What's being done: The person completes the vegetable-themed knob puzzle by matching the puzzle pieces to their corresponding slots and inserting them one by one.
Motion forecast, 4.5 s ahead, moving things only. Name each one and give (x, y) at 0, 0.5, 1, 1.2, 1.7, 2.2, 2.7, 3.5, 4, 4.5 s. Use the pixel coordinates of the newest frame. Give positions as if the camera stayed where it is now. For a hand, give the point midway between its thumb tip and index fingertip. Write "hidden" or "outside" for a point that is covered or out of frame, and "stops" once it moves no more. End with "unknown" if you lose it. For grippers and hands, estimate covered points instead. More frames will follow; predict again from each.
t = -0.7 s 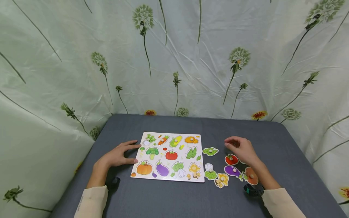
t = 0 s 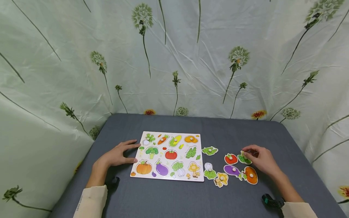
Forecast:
green broccoli puzzle piece: (244, 159) (244, 158) (246, 160) (247, 160) (249, 157) (249, 159) (244, 155) (209, 146) (193, 143) (177, 144)
right hand: (242, 153) (245, 159) (247, 162) (248, 162) (250, 160) (249, 161) (245, 156) (209, 148) (191, 144) (175, 145)

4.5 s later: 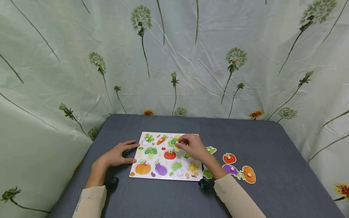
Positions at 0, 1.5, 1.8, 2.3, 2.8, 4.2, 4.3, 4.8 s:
green broccoli puzzle piece: (176, 144) (150, 152) stops
right hand: (174, 145) (147, 153) (147, 153) (147, 153) (147, 152) (181, 145) (185, 145) (204, 145)

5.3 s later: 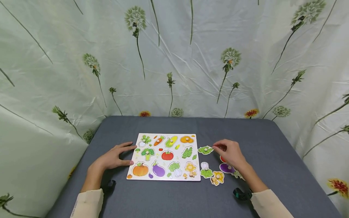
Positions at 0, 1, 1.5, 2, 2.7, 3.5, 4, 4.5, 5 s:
red tomato puzzle piece: (224, 159) (227, 157) (226, 157) (225, 156) (213, 151) (192, 148) (180, 150) (170, 153) (167, 155)
right hand: (212, 148) (222, 157) (226, 159) (224, 157) (212, 152) (191, 150) (178, 151) (169, 154) (164, 156)

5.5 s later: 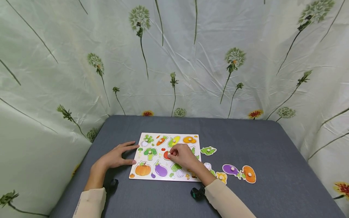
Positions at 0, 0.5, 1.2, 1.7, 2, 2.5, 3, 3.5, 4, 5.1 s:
green pea pod puzzle piece: (208, 151) (208, 151) (208, 151) (208, 151) (208, 151) (208, 151) (208, 151) (209, 151) (209, 149) (199, 147)
right hand: (167, 157) (166, 157) (168, 156) (179, 151) (187, 148) (198, 149) (206, 152) (207, 153) (208, 151) (197, 149)

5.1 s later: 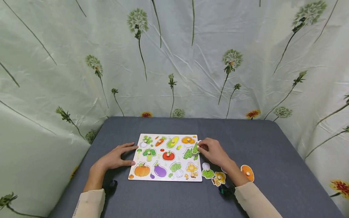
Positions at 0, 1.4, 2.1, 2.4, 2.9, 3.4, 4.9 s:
green pea pod puzzle piece: (197, 147) (189, 153) stops
right hand: (196, 149) (187, 155) (187, 155) (194, 154) (214, 157) (232, 163) (247, 176)

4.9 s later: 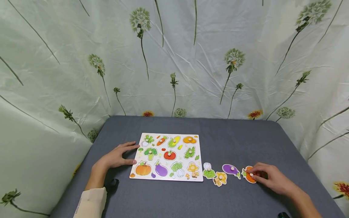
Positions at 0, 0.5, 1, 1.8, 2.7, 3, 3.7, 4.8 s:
orange pumpkin puzzle piece: (250, 174) (240, 165) (219, 160) (191, 154) (166, 158) (161, 160) (148, 166) (142, 169)
right hand: (249, 176) (240, 167) (219, 163) (189, 157) (164, 161) (159, 163) (145, 168) (138, 171)

